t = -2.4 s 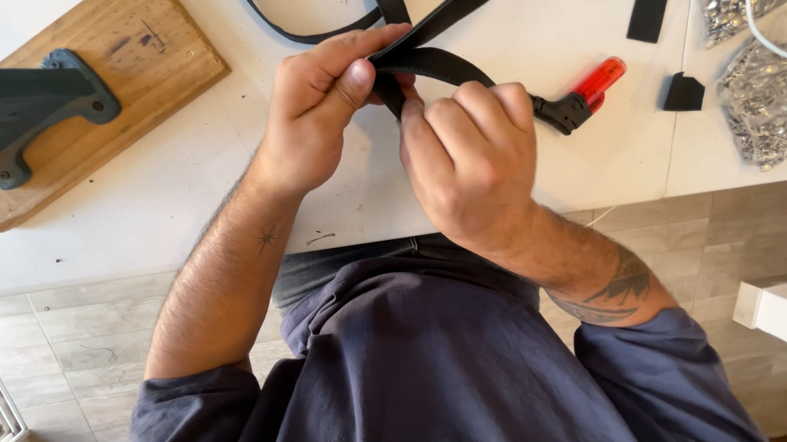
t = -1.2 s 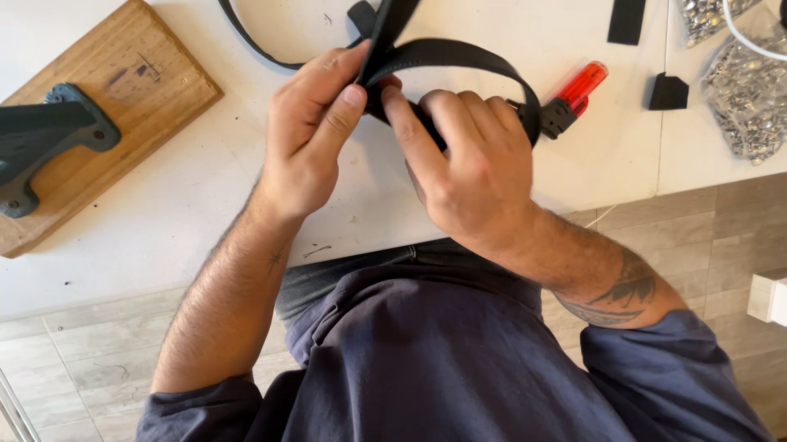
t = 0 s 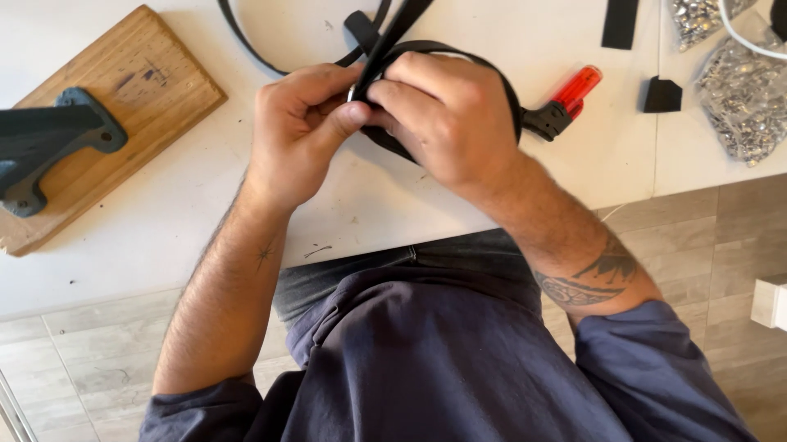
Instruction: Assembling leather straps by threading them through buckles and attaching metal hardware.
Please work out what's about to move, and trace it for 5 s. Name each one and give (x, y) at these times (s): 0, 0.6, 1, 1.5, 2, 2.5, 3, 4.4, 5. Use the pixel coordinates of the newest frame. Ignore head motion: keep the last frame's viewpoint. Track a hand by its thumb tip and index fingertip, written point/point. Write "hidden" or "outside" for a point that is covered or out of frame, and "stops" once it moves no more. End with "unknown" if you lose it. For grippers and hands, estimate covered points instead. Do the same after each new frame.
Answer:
black leather strap with metal slider buckle and clasp: (366, 81) (371, 91) (380, 92) (382, 85) (385, 86) (360, 80) (380, 84) (344, 51) (344, 52)
left hand: (369, 108)/(366, 68) (375, 110)/(388, 112) (373, 107)/(394, 80) (370, 95)/(390, 76) (368, 85)/(390, 79) (340, 68)/(352, 116) (354, 80)/(382, 75) (324, 47)/(301, 95) (319, 48)/(291, 101)
right hand: (352, 103)/(375, 95) (375, 109)/(407, 117) (375, 111)/(412, 127) (364, 132)/(403, 119) (378, 110)/(401, 131) (369, 128)/(404, 159) (369, 125)/(394, 135) (379, 153)/(397, 165) (453, 139)/(469, 92)

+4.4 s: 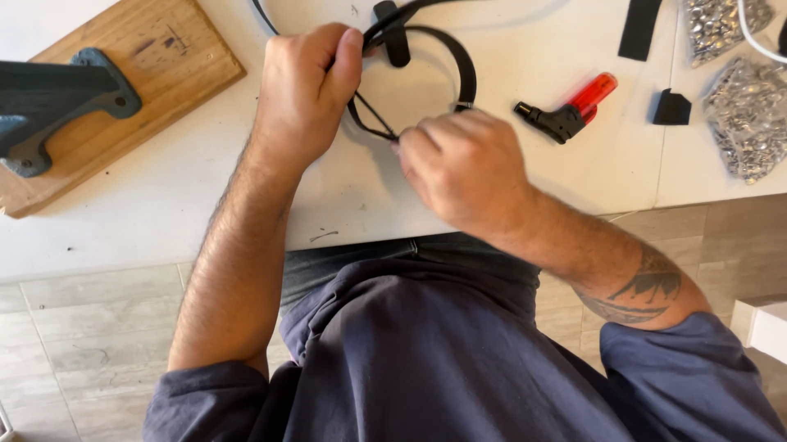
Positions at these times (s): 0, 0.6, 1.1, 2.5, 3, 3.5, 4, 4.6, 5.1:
black leather strap with metal slider buckle and clasp: (373, 37) (372, 39) (361, 50) (382, 72) (399, 64) (390, 71) (392, 67) (381, 62) (397, 67)
left hand: (353, 32)/(325, 78) (348, 33)/(315, 83) (333, 23)/(309, 79) (369, 68)/(390, 55) (390, 75)/(408, 58) (377, 63)/(352, 122) (379, 65)/(349, 124) (371, 45)/(372, 103) (387, 70)/(388, 52)
right hand: (397, 142)/(415, 156) (470, 135)/(492, 88) (486, 142)/(472, 97) (452, 152)/(476, 113) (384, 82)/(418, 98) (383, 75)/(423, 91) (392, 67)/(429, 83) (364, 101)/(408, 69) (369, 112)/(377, 123)

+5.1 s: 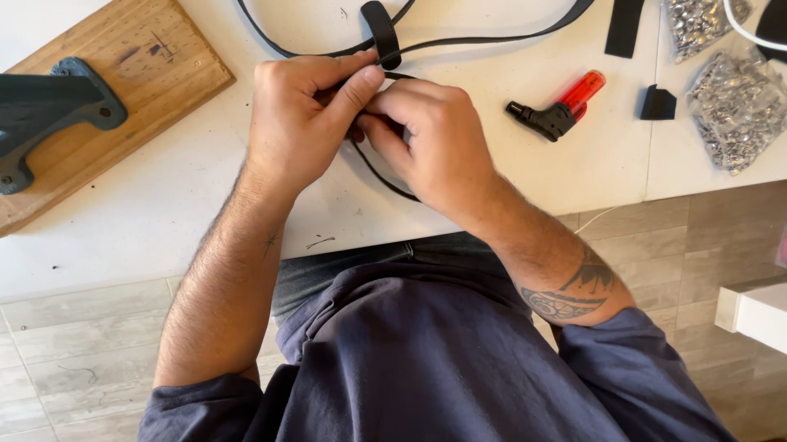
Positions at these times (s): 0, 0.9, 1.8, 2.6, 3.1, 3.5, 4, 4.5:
black leather strap with metal slider buckle and clasp: (387, 70) (379, 66) (512, 111) (545, 105) (521, 102) (500, 103) (491, 131) (480, 136)
left hand: (377, 73)/(377, 55) (347, 106)/(387, 21) (466, 13)/(484, 31) outside outside (509, 151)/(540, 77) (497, 155)/(494, 115) (507, 157)/(481, 136)
right hand: (361, 116)/(369, 127) (402, 64)/(418, 52) (534, 112)/(511, 95) (579, 107)/(560, 91) (548, 105)/(536, 89) (519, 106)/(513, 97) (509, 130)/(513, 112) (506, 146)/(516, 122)

